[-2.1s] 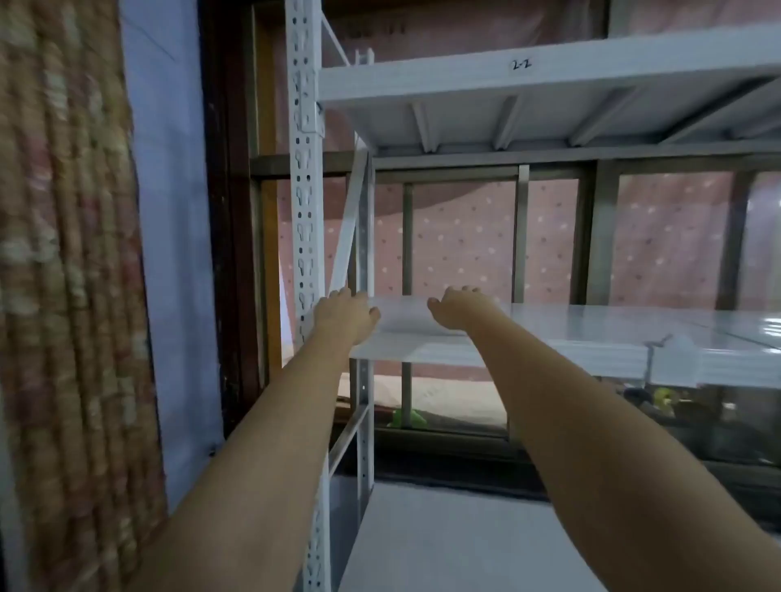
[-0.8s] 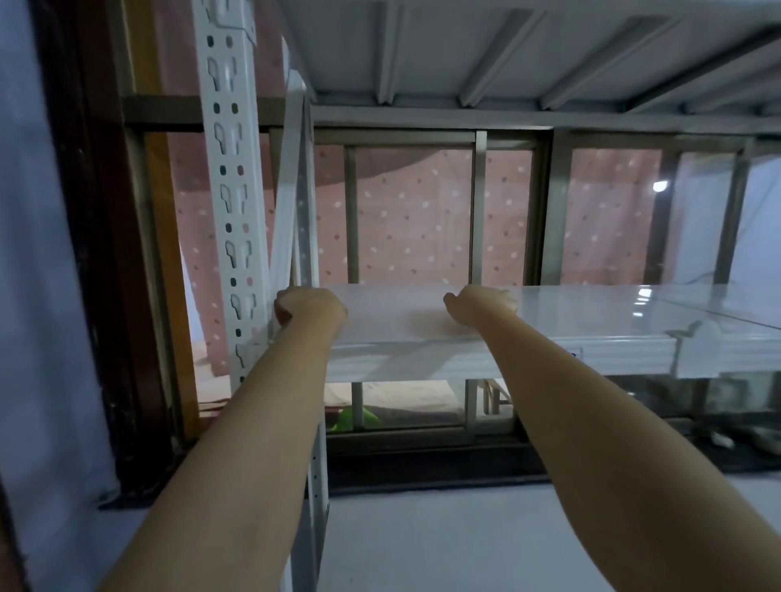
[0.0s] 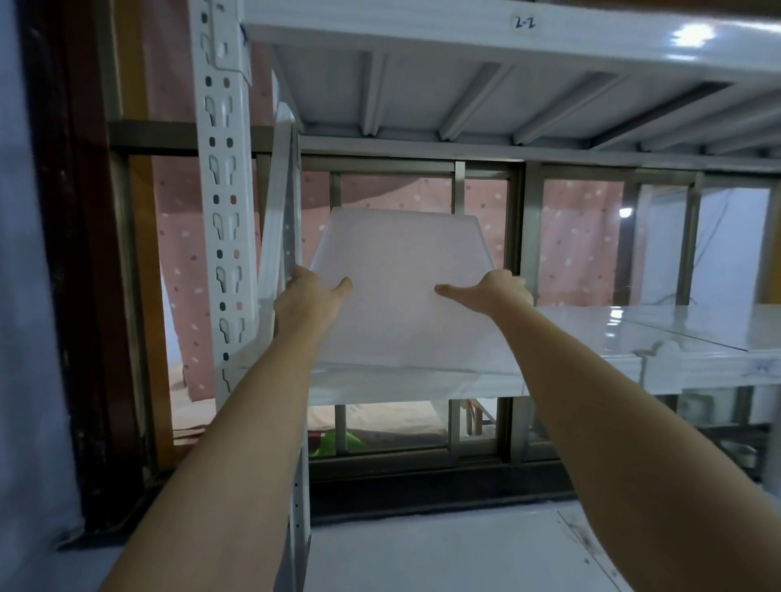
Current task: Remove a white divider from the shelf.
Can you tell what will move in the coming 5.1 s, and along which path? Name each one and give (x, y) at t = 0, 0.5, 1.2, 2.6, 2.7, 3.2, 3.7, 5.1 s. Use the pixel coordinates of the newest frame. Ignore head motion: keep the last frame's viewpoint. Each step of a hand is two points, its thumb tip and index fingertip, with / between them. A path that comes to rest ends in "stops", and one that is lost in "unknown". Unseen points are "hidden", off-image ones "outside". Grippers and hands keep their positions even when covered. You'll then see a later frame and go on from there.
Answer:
white translucent divider panel: (400, 290) (440, 282) (616, 296) outside outside outside outside outside
left hand: (347, 277)/(297, 274) (401, 274)/(333, 262) (567, 284)/(485, 263) outside outside outside outside outside
right hand: (439, 286)/(492, 289) (467, 291)/(539, 279) (669, 309)/outside outside outside outside outside outside

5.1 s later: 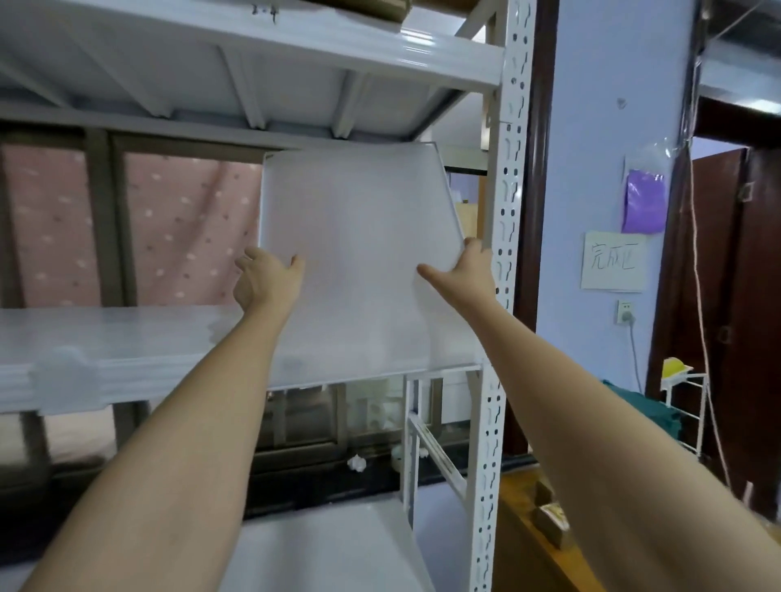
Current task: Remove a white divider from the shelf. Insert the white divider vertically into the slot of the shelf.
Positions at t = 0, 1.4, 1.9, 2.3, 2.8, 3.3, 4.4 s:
white translucent divider panel: (362, 262) (368, 243) (402, 236) (411, 233) (412, 214) (416, 212) (420, 226)
left hand: (294, 256)/(252, 258) (308, 231)/(305, 229) (442, 201)/(373, 158) (437, 207)/(378, 140) (426, 171)/(389, 97) (431, 176)/(407, 92) (434, 198)/(429, 132)
right hand: (420, 264)/(465, 241) (399, 303)/(378, 256) (419, 253)/(403, 211) (406, 271)/(407, 208) (411, 264)/(406, 196) (407, 263)/(409, 196) (411, 271)/(418, 212)

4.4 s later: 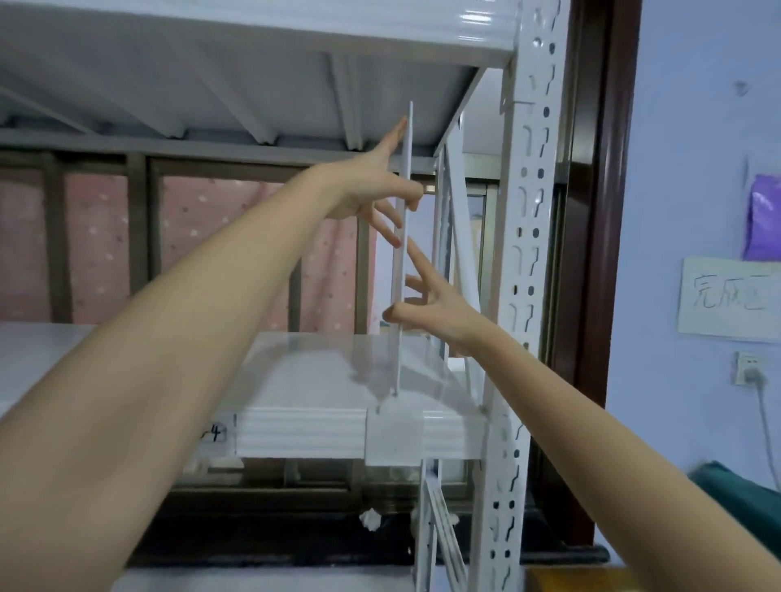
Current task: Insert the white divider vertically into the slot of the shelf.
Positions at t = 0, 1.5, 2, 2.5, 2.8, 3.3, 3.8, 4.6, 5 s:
white translucent divider panel: (402, 250) (397, 249) (390, 251) (391, 249) (384, 252) (393, 249) (412, 251) (396, 251) (398, 255)
left hand: (417, 213)/(417, 125) (418, 167)/(419, 127) (403, 168)/(406, 127) (407, 173)/(401, 122) (396, 179)/(389, 122) (410, 179)/(404, 124) (445, 183)/(442, 128) (412, 181)/(409, 121) (416, 187)/(415, 126)
right hand: (383, 312)/(402, 232) (372, 333)/(395, 240) (380, 335)/(392, 243) (380, 337)/(390, 244) (377, 343)/(382, 248) (381, 342)/(389, 248) (391, 342)/(408, 250) (388, 341)/(395, 248) (386, 353)/(393, 258)

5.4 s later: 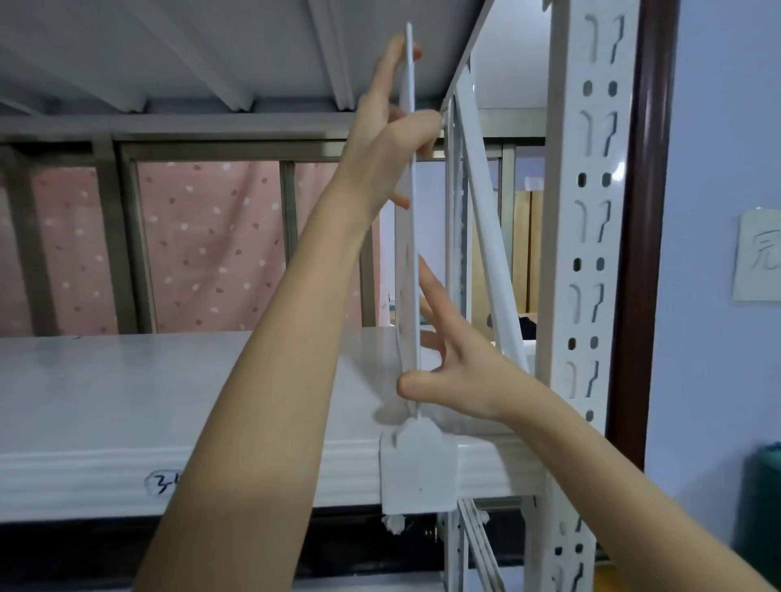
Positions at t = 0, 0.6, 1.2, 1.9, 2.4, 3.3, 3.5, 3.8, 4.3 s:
white translucent divider panel: (408, 232) (407, 231) (405, 231) (405, 231) (400, 234) (305, 245) (272, 247) (242, 241) (216, 249)
white slotted divider holder clip: (419, 468) (419, 468) (419, 468) (420, 463) (416, 467) (308, 475) (266, 479) (234, 481) (201, 483)
left hand: (432, 135)/(422, 54) (434, 126)/(417, 39) (430, 531)/(415, 406) (401, 502)/(379, 424) (397, 496)/(377, 426) (301, 497)/(282, 436) (266, 504)/(253, 443) (238, 512)/(231, 445) (212, 515)/(209, 451)
right hand: (401, 376)/(400, 244) (389, 374)/(408, 253) (451, 539)/(443, 418) (440, 505)/(446, 416) (432, 500)/(445, 413) (319, 497)/(350, 421) (281, 497)/(317, 424) (257, 499)/(292, 425) (235, 502)/(265, 424)

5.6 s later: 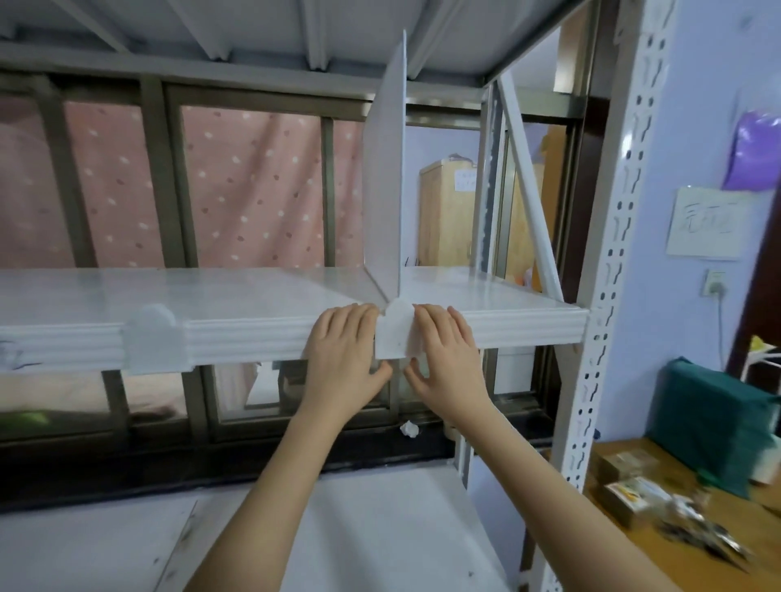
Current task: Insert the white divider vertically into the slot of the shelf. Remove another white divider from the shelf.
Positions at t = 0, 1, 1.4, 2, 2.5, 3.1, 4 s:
left hand: (383, 365)/(369, 317) (360, 443)/(324, 358) outside/(147, 485) outside unknown
right hand: (408, 359)/(417, 313) (393, 424)/(406, 355) (244, 591)/(323, 465) outside/(28, 512) unknown

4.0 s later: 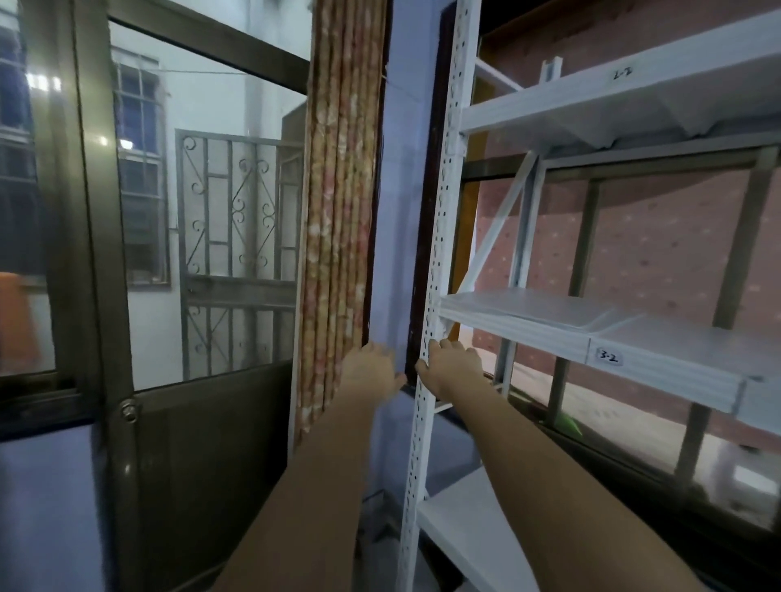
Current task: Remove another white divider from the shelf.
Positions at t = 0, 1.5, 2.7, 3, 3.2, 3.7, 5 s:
white translucent divider panel: (531, 308) (547, 313) (551, 287) (557, 295) (552, 300) (516, 312) outside
left hand: (403, 367)/(391, 346) (491, 290)/(481, 290) (491, 272)/(471, 273) (492, 278)/(463, 272) (490, 290)/(458, 270) (450, 331)/(433, 285) outside
right hand: (421, 357)/(436, 346) (575, 303)/(599, 311) (569, 276)/(600, 283) (556, 298)/(620, 295) (535, 319)/(622, 307) (491, 347)/(573, 308) unknown

